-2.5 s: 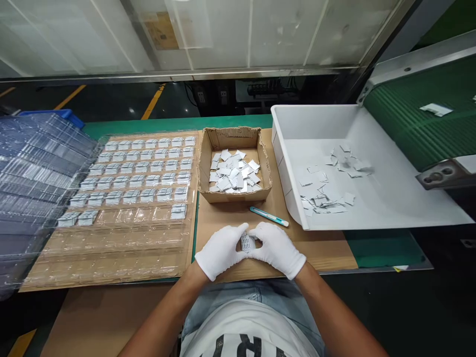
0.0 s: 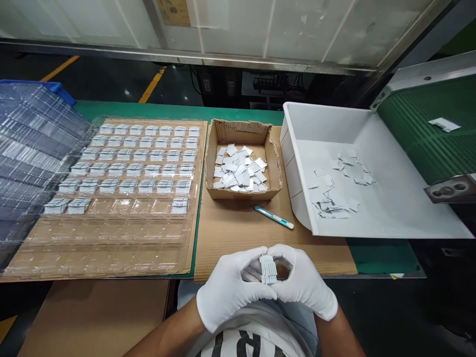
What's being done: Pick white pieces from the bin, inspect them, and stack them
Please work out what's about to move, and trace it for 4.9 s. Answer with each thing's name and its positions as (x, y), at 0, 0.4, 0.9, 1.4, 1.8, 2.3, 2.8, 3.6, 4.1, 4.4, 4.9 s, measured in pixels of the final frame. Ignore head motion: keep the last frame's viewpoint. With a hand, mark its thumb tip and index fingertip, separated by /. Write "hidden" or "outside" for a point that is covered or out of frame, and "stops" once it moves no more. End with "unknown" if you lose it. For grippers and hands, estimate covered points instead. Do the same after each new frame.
stack of small white pieces: (269, 270) (265, 266) (262, 272) (262, 268) (261, 266) stops
left hand: (277, 299)/(270, 256) (264, 274)/(268, 254) (269, 274)/(261, 288) (266, 265)/(272, 275) (262, 261)/(270, 271) (263, 258)/(270, 272) (259, 252)/(268, 264) (264, 256)/(267, 272) (264, 254)/(270, 267) (268, 261)/(265, 274) (274, 274)/(273, 276)
right hand: (262, 286)/(260, 263) (266, 270)/(264, 256) (261, 280)/(260, 261) (259, 284)/(257, 263) (258, 281)/(255, 258) (257, 280)/(262, 252) (284, 271)/(282, 245) (257, 278)/(261, 247) (289, 275)/(291, 244) (261, 273)/(264, 247) (273, 272)/(267, 257)

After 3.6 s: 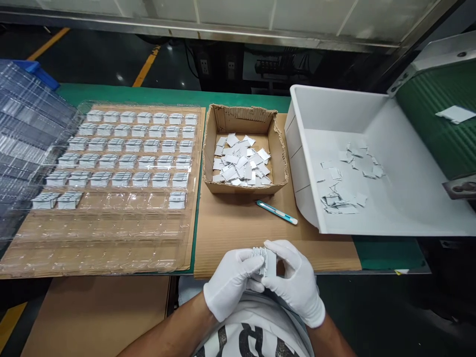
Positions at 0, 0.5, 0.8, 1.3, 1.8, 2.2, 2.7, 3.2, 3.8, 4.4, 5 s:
stack of small white pieces: (266, 263) (268, 262) (263, 262) (266, 262) (269, 268) (296, 268) (301, 270) (268, 267) (294, 268) (291, 266) (285, 267)
left hand: (267, 257)/(270, 271) (268, 255)/(273, 266) (272, 261)/(268, 274) (278, 274)/(276, 276) (280, 270)/(280, 279) (273, 260)/(283, 269) (267, 254)/(277, 264) (272, 260)/(272, 282) (270, 255)/(279, 264) (268, 253)/(279, 262) (271, 255)/(282, 259)
right hand: (260, 279)/(263, 246) (294, 276)/(296, 242) (263, 272)/(267, 246) (276, 270)/(270, 254) (275, 275)/(271, 267) (285, 271)/(292, 252) (292, 273)/(296, 254) (273, 273)/(266, 252) (282, 270)/(289, 251) (284, 266)/(288, 248) (277, 273)/(282, 254)

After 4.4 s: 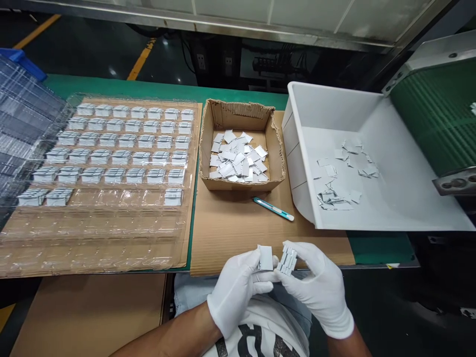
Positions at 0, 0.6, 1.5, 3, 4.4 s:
stack of small white pieces: (287, 261) (282, 262) (293, 262) (293, 260) (284, 251)
flat white rectangular piece: (266, 258) (267, 258) (270, 262) (248, 247) (261, 248)
left hand: (265, 248)/(275, 257) (267, 251)/(278, 254) (268, 251)/(280, 263) (257, 251)/(259, 252) (261, 242)/(265, 249)
right hand: (280, 261)/(284, 244) (273, 268)/(278, 250) (284, 262)/(288, 246) (286, 261)/(290, 244) (284, 251)/(285, 238)

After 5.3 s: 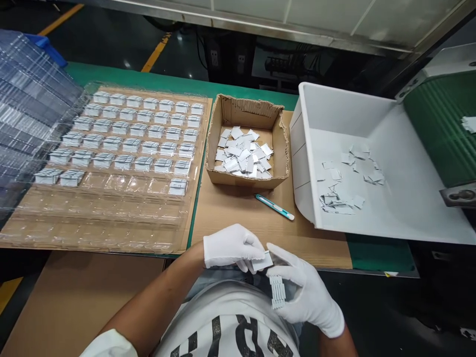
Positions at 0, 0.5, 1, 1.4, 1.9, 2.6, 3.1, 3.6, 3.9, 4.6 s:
stack of small white pieces: (277, 292) (276, 291) (276, 289) (278, 293) (260, 262) (262, 239) (259, 240) (256, 235) (251, 226) hidden
flat white rectangular piece: (263, 261) (263, 262) (263, 261) (265, 262) (260, 240) (266, 154) hidden hidden hidden hidden
flat white rectangular piece: hidden hidden hidden hidden hidden hidden hidden (332, 175) (319, 201) (251, 217)
left hand: (265, 259)/(264, 264) (268, 259)/(264, 263) (267, 256)/(264, 261) (268, 259)/(266, 262) (269, 242)/(275, 237) (277, 153)/(280, 132) (324, 180)/(322, 180) (345, 177)/(337, 170) (339, 190)/(325, 184) (255, 204)/(248, 211)
right hand: (278, 299)/(267, 275) (277, 297)/(268, 275) (276, 297)/(266, 272) (277, 298)/(265, 275) (264, 268)/(254, 258) (261, 245)/(260, 232) (257, 247)/(266, 242) (259, 238)/(260, 236) (252, 227)/(253, 226) (247, 235)/(247, 215)

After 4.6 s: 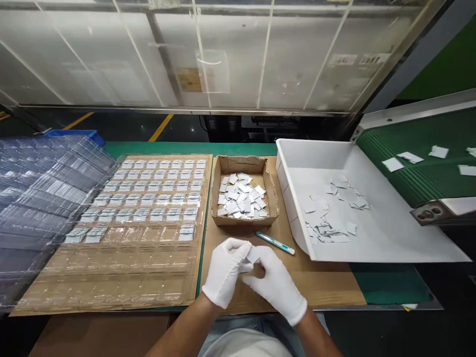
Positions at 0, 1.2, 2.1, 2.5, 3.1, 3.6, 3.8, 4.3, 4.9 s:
flat white rectangular piece: (253, 255) (270, 277) (274, 273) (253, 204) hidden hidden hidden hidden hidden
left hand: (253, 242)/(250, 250) (261, 266)/(268, 279) (270, 261)/(267, 269) (261, 219)/(263, 211) (285, 277)/(286, 276) (278, 249)/(272, 267) (274, 252)/(267, 275) (274, 253)/(269, 280) (274, 255)/(272, 281)
right hand: (253, 275)/(250, 253) (270, 282)/(272, 272) (271, 281)/(274, 262) (329, 230)/(321, 227) (313, 215)/(312, 219) (284, 264)/(279, 251) (277, 273)/(276, 259) (274, 279)/(275, 266) (276, 278)/(276, 266)

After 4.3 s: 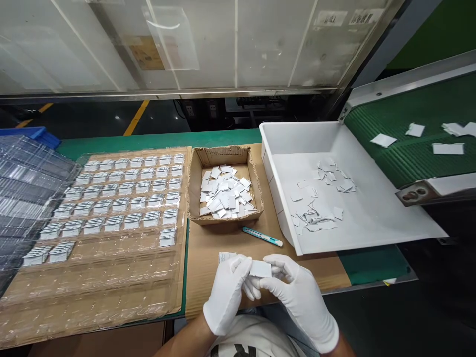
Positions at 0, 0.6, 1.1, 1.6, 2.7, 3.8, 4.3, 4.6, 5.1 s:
flat white rectangular piece: (260, 269) (262, 270) (261, 270) (260, 276) (262, 281) (260, 270) stops
left hand: (256, 255)/(254, 283) (258, 257)/(257, 284) (259, 259)/(259, 279) (261, 279)/(267, 280) (263, 264)/(263, 294) (256, 267)/(263, 276) (257, 267)/(266, 277) (257, 268)/(266, 278) (260, 270)/(267, 280)
right hand: (260, 279)/(261, 265) (261, 279)/(262, 265) (261, 280)/(264, 268) (262, 293)/(250, 266) (258, 292)/(257, 269) (257, 281)/(260, 265) (256, 282)/(260, 263) stops

